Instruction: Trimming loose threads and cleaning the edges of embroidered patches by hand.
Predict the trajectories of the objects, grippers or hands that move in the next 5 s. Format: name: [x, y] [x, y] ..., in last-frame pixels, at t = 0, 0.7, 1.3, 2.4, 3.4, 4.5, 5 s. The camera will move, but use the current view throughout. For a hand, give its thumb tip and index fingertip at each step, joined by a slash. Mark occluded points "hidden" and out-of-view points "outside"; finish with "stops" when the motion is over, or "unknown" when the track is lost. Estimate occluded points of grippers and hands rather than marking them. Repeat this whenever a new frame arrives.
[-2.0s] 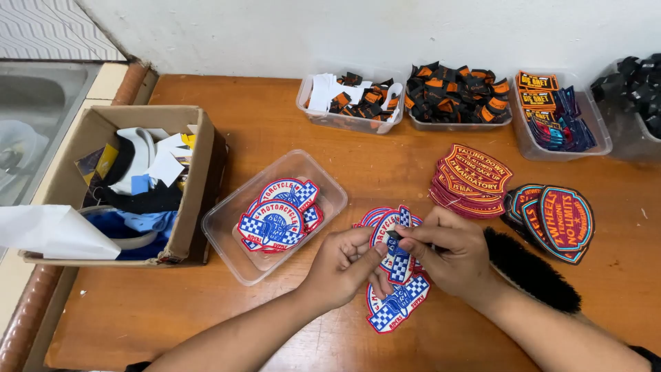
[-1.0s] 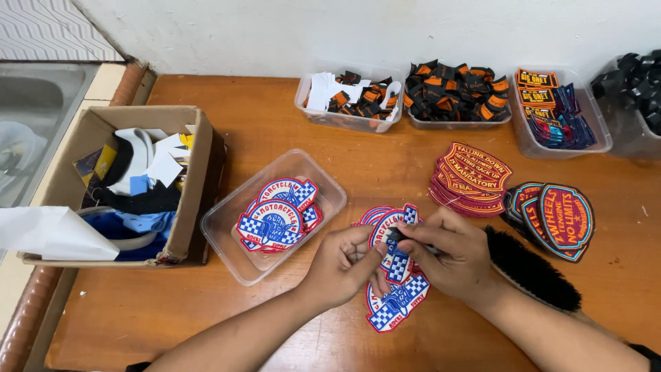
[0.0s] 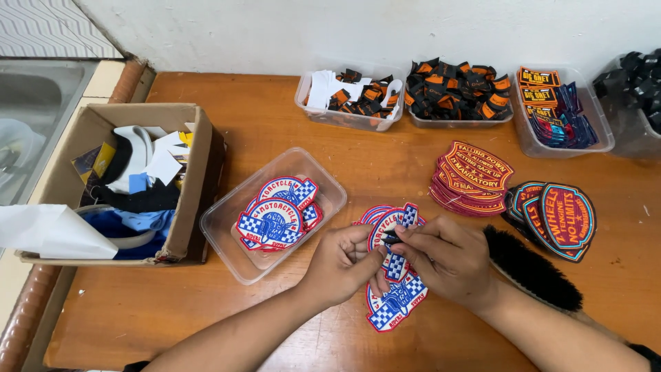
black thread snips: [399, 240] [402, 241] [406, 241] [404, 241] [400, 240] [401, 242] [423, 231]
left hand: [387, 249]/[389, 258] [383, 244]/[370, 263] [374, 234]/[379, 254] [375, 232]/[377, 258] [376, 235]/[386, 253] [377, 233]/[373, 255] [387, 237]/[383, 260]
right hand: [395, 245]/[401, 236] [395, 249]/[401, 228] [399, 246]/[404, 229] [397, 245]/[403, 236] [397, 245]/[401, 242] [396, 248]/[396, 233] [398, 239]/[404, 204]

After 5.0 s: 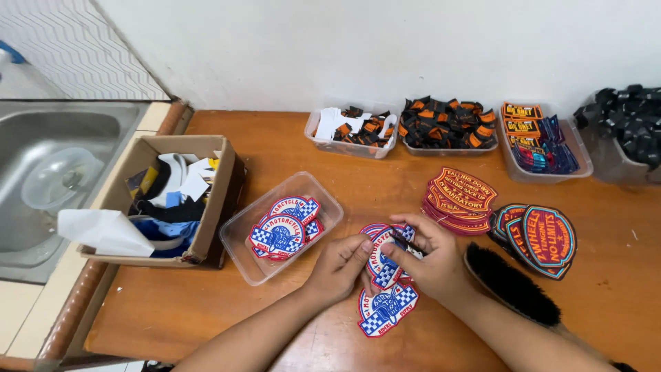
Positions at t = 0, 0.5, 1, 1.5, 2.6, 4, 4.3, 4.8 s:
red, white and blue motorcycle patch: [388, 257] [367, 297] [352, 298] [350, 299] [353, 300] stops
black thread snips: [407, 243] [394, 263] [358, 293] [353, 295] [357, 297] [356, 296] [356, 297] [367, 290]
left hand: [371, 245]/[370, 266] [360, 296]/[354, 285] [346, 299]/[344, 289] [344, 302]/[346, 294] [345, 302]/[354, 298] [345, 304]/[348, 302] [347, 305]/[349, 306] [347, 304]/[348, 298]
right hand: [384, 249]/[391, 219] [370, 272]/[376, 244] [358, 300]/[348, 283] [355, 300]/[348, 285] [357, 299]/[350, 286] [357, 302]/[353, 289] [358, 303]/[354, 289] [366, 296]/[362, 281]

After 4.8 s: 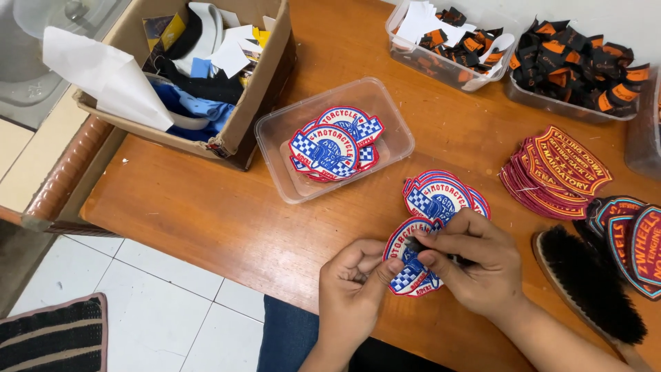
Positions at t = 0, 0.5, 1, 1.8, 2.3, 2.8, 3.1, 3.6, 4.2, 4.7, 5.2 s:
red, white and blue motorcycle patch: [412, 256] [410, 261] [409, 266] [408, 266] [408, 267] [409, 267] stops
left hand: [400, 260]/[400, 251] [413, 269]/[411, 247] [402, 265]/[406, 248] [399, 262]/[406, 250] [400, 263]/[407, 251] [390, 254]/[403, 253] stops

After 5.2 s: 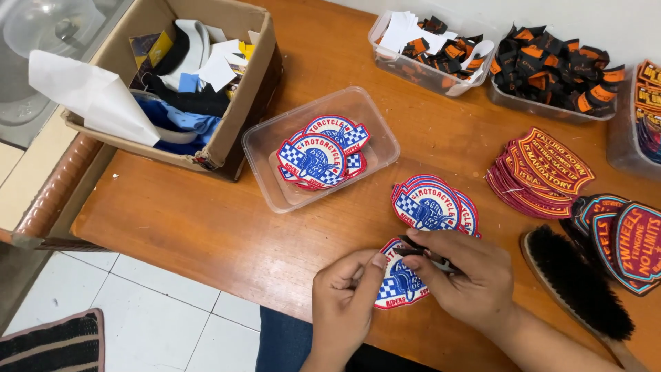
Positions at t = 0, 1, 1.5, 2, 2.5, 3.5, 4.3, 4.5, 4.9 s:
red, white and blue motorcycle patch: [402, 275] [400, 272] [406, 272] [407, 265] [400, 266] [403, 264] [395, 268] [393, 264] [395, 254]
black thread snips: [426, 255] [410, 249] [441, 241] [447, 234] [420, 257] [418, 254] [423, 256] [426, 250] [422, 254]
left hand: [380, 258]/[397, 266] [376, 257]/[391, 258] [379, 258]/[393, 262] [394, 265]/[394, 253] [392, 262]/[395, 248] [393, 263]/[395, 251] [383, 261]/[395, 257] [380, 256]/[390, 251] [383, 248]/[391, 241]
right hand: [407, 258]/[414, 235] [410, 257]/[411, 246] [417, 241]/[419, 219] [426, 232]/[439, 208] [404, 255]/[409, 238] [405, 256]/[409, 240] [407, 265]/[417, 245] [404, 256]/[413, 235] [404, 256]/[405, 229]

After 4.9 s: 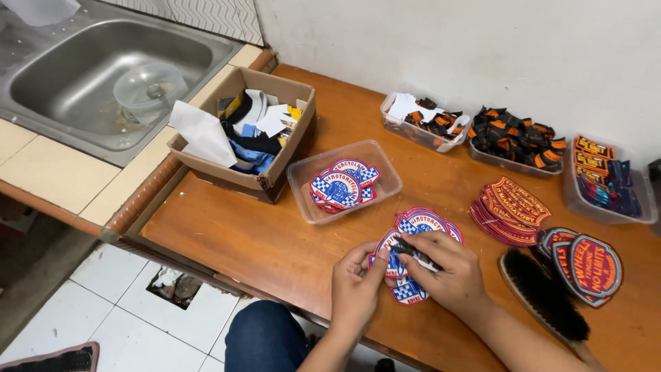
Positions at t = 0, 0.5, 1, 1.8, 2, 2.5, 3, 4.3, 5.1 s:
black thread snips: [415, 254] [417, 253] [414, 247] [409, 251] [405, 256] [397, 258] [395, 256] [394, 252] [426, 256]
left hand: [387, 251]/[392, 248] [389, 246]/[393, 240] [388, 240]/[390, 234] [388, 249]/[391, 242] [386, 254]/[391, 250] [380, 255]/[386, 252] [378, 254]/[387, 253] [380, 253]/[387, 248] [371, 250]/[380, 253]
right hand: [402, 256]/[403, 235] [412, 256]/[406, 238] [412, 254]/[403, 229] [415, 259]/[400, 245] [409, 261]/[396, 243] [402, 264]/[395, 239] [401, 265]/[396, 246] [401, 261]/[396, 245] [403, 262]/[423, 217]

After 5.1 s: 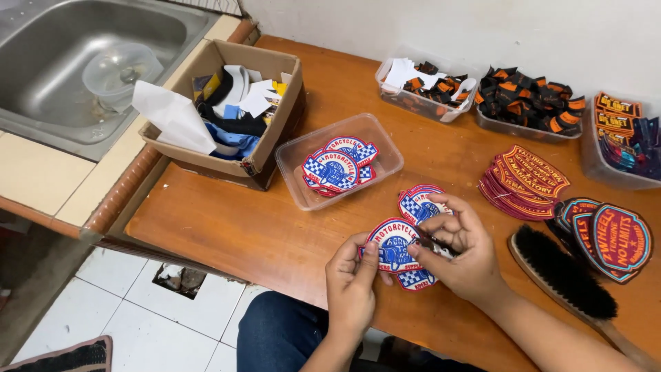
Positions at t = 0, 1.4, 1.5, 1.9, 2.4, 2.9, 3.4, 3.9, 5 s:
red, white and blue motorcycle patch: [395, 247] [427, 229] [428, 227] [427, 229] [416, 250] [406, 234] [407, 260] [396, 255] [383, 248]
black thread snips: [436, 245] [476, 229] [481, 227] [480, 227] [467, 263] [462, 241] [456, 244] [445, 244] [419, 244]
left hand: [374, 242]/[384, 244] [378, 248]/[380, 218] [380, 245]/[382, 219] [394, 250]/[385, 226] [394, 255]/[378, 230] [397, 252]/[383, 230] [419, 265]/[422, 256] [395, 247]/[404, 239] [387, 244]/[400, 239]
right hand: [410, 252]/[431, 201] [451, 217]/[459, 196] [455, 216]/[462, 193] [451, 217]/[461, 196] [441, 255]/[442, 262] [428, 242]/[434, 205] [425, 244]/[421, 230] [419, 245]/[420, 230] [410, 248]/[407, 226]

